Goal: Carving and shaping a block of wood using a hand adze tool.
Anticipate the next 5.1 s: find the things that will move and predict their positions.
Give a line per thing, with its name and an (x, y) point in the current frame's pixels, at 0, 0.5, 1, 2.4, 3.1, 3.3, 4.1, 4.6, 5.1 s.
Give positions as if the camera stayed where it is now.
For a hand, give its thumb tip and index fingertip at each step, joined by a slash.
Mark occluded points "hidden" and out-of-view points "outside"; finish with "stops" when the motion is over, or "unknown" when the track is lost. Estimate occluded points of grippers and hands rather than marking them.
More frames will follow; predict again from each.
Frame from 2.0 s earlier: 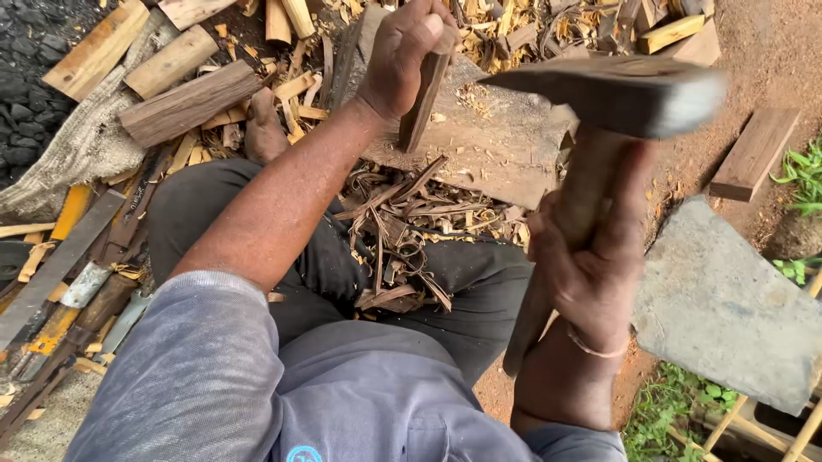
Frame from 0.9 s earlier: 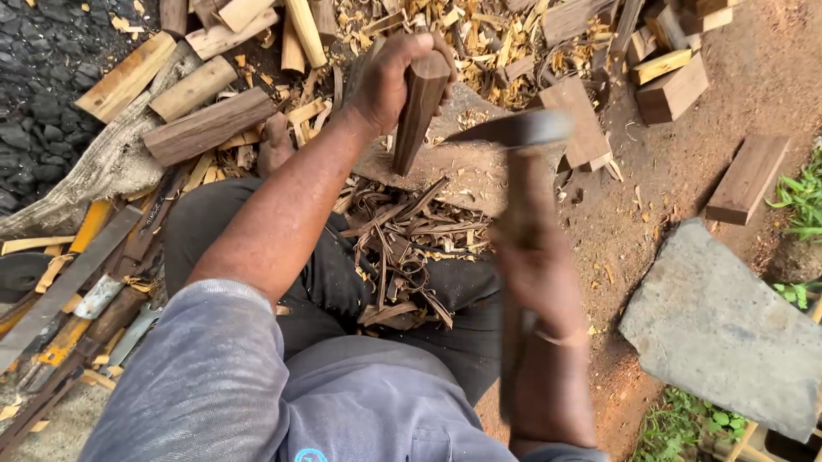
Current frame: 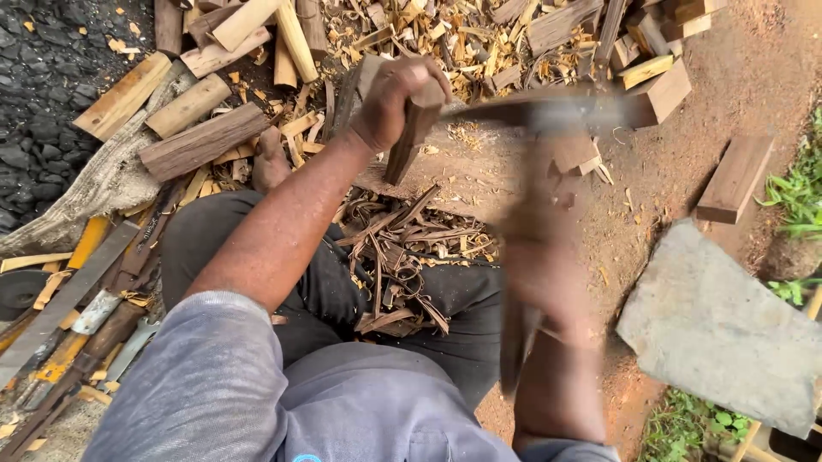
hand adze with wooden handle: (542, 173) (725, 203) (772, 262) (549, 182) (625, 209) (446, 211) (646, 208) (548, 212) (449, 223)
dark faceted wood block: (412, 131) (414, 134) (414, 137) (416, 133) (414, 133) (415, 129) (413, 126) (411, 125) (400, 109)
left hand: (420, 77)/(442, 98) (419, 77)/(443, 101) (416, 81)/(443, 104) (416, 77)/(443, 94) (408, 73)/(438, 81) (410, 70)/(439, 77) (411, 71)/(435, 80) (412, 73)/(415, 72) (395, 36)/(420, 54)
right hand: (533, 239)/(538, 206) (530, 236)/(588, 177) (587, 261)/(594, 257) (514, 236)/(561, 174) (555, 266)/(655, 205) (442, 250)/(456, 184) (562, 245)/(658, 198) (503, 256)/(551, 182) (440, 252)/(460, 188)

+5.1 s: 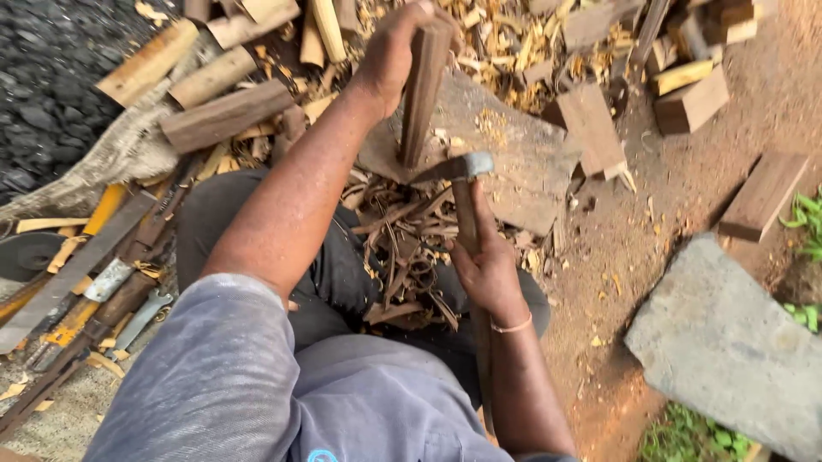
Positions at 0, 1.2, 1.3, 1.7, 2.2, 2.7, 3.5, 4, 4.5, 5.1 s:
hand adze with wooden handle: (465, 216) (467, 215) (467, 210) (641, 224) (765, 250) (815, 286) (524, 174) (505, 180) (497, 191) (505, 188)
dark faceted wood block: (424, 92) (436, 104) (439, 111) (437, 121) stops
left hand: (427, 13)/(451, 34) (446, 18)/(473, 46) (464, 46)/(480, 59) (466, 63)/(474, 71) (463, 68)/(472, 77) (462, 68)/(469, 76) (464, 73)/(471, 81) (459, 63)/(466, 77) (453, 58)/(465, 70) (459, 66)/(466, 78)
right hand: (452, 244)/(480, 180) (448, 251)/(484, 185) (453, 248)/(481, 179) (553, 248)/(661, 187) (592, 254)/(683, 190) (630, 265)/(691, 222) (489, 218)/(547, 132) (486, 222)/(534, 140) (479, 228)/(515, 150) (481, 223)/(533, 148)

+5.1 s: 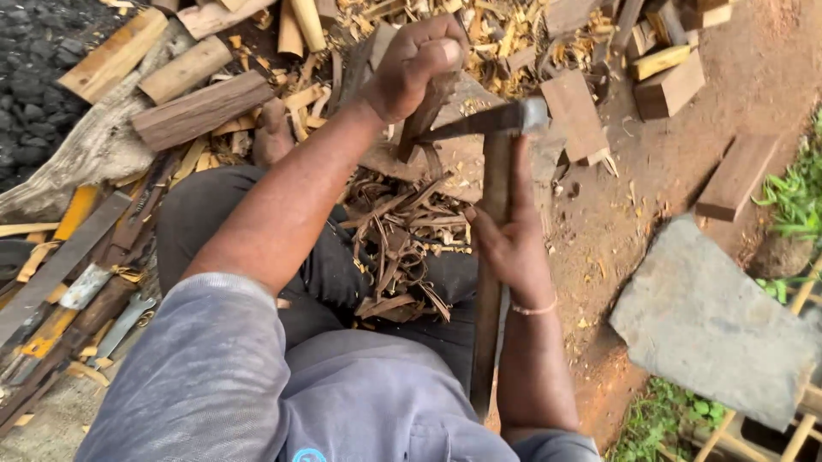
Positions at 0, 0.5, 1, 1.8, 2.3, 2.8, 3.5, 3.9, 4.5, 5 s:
hand adze with wooden handle: (497, 177) (482, 188) (571, 189) (515, 182) (461, 204) (461, 200) (622, 174) (518, 163) (512, 170) (449, 191)
dark faceted wood block: (424, 110) (426, 107) (430, 112) (424, 104) (415, 78) (424, 100) (418, 111) (422, 112) (426, 111) (420, 110)
left hand: (448, 54)/(455, 67) (443, 46)/(455, 58) (451, 62)/(460, 66) (447, 44)/(452, 30) outside/(442, 5) (429, 22)/(455, 54) (437, 48)/(451, 74) (432, 54)/(446, 76) (449, 58)/(448, 80) (430, 48)/(447, 71)
right hand: (475, 213)/(524, 136) (467, 217)/(496, 146) (530, 236)/(641, 158) (502, 234)/(525, 155) (458, 241)/(480, 176) (453, 240)/(479, 171) (581, 247)/(614, 221) (493, 214)/(545, 135) (496, 214)/(546, 132) (454, 229)/(459, 161)

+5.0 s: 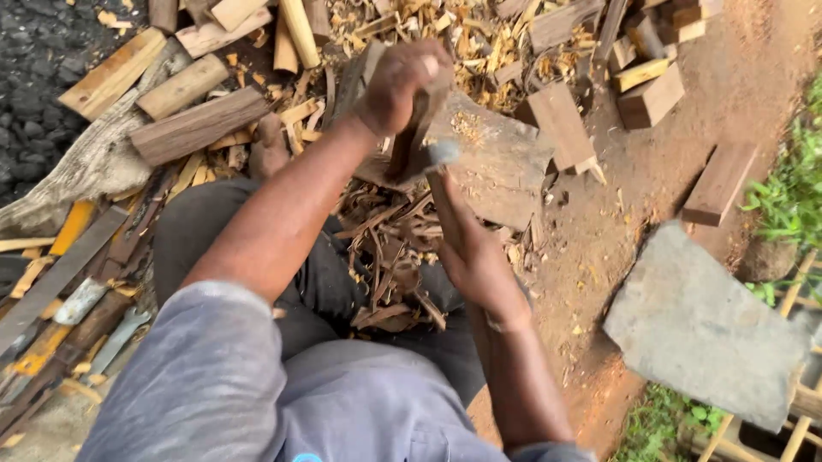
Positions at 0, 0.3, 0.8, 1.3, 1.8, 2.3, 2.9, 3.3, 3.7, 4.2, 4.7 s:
hand adze with wooden handle: (446, 203) (656, 214) (714, 222) (583, 202) (602, 202) (591, 197) (505, 203) (457, 201) (536, 217) (456, 205) (534, 177)
dark faceted wood block: (416, 126) (413, 122) (420, 124) (419, 118) (416, 116) (413, 114) (418, 114) (413, 104) (415, 111) (419, 111) (417, 120)
left hand: (426, 67)/(442, 88) (422, 60)/(433, 83) (431, 72)/(446, 86) (426, 61)/(435, 80) (422, 55)/(440, 62) (411, 53)/(434, 53) (422, 53)/(420, 69) (426, 34)/(428, 62) (423, 44)/(414, 67) (425, 35)/(445, 68) (429, 52)/(445, 80)
right hand: (451, 239)/(455, 174) (575, 251)/(676, 195) (623, 251)/(800, 211) (529, 247)/(606, 182) (537, 240)/(628, 177) (528, 233)/(607, 168) (482, 249)/(512, 177) (450, 237)/(473, 180) (495, 250)/(557, 186) (449, 241)/(469, 173) (499, 216)/(561, 153)

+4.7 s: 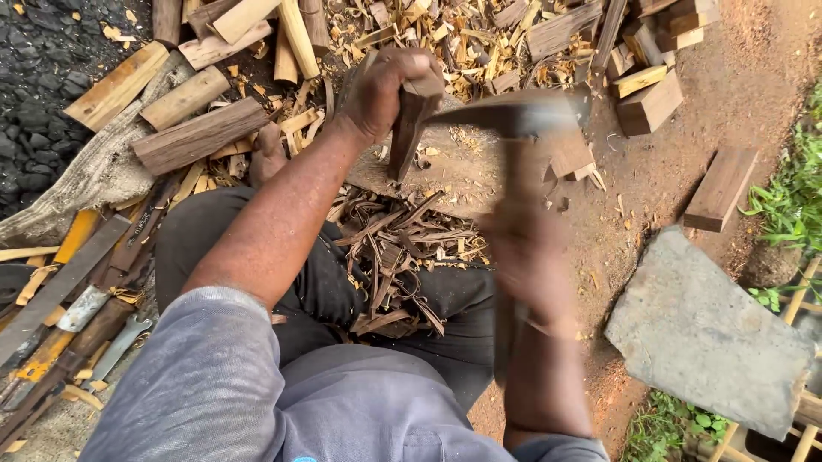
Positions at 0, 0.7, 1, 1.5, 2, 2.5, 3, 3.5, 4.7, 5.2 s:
hand adze with wooden handle: (524, 180) (502, 165) (724, 205) (624, 177) (549, 168) (464, 203) (490, 183) (465, 197) (519, 186) (492, 191)
dark faceted wood block: (411, 126) (417, 117) (416, 127) (419, 125) (412, 119) (416, 118) (412, 118) (409, 114) stops
left hand: (420, 60)/(437, 86) (421, 36)/(453, 77) (426, 71)/(439, 88) (427, 71)/(443, 86) (420, 72)/(442, 82) (419, 61)/(435, 81) (409, 58)/(433, 77) (414, 57)/(432, 74) (412, 52)/(435, 73) (398, 62)/(420, 49)
right hand: (492, 219)/(549, 156) (472, 205)/(523, 123) (593, 238)/(642, 196) (542, 232)/(617, 160) (509, 224)/(566, 158) (475, 242)/(476, 196) (506, 218)/(523, 179) (461, 235)/(485, 165) (507, 248)/(534, 201) (486, 238)/(518, 168)

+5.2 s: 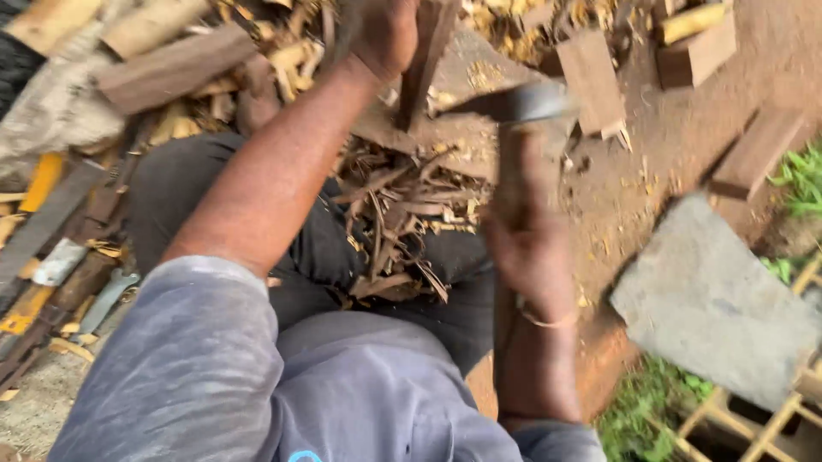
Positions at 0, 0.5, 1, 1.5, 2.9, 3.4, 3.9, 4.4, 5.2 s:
hand adze with wooden handle: (516, 164) (460, 181) (465, 188) (467, 191) (757, 191) (737, 183) (698, 174) (677, 175) (480, 157)
dark faceted wood block: (425, 59) (404, 51) (386, 60) (400, 54) (433, 69) (431, 69) (426, 69) (428, 69) (424, 62)
left hand: (418, 2)/outside outside outside outside outside/(467, 12) outside/(463, 11) outside/(456, 10) outside/(461, 9) outside
right hand: (504, 215)/(551, 141) (450, 217)/(478, 151) (446, 221)/(481, 151) (445, 223)/(486, 155) (612, 234)/outside (604, 217)/(799, 149) (577, 219)/(676, 163) (565, 227)/(670, 152) (476, 209)/(514, 128)

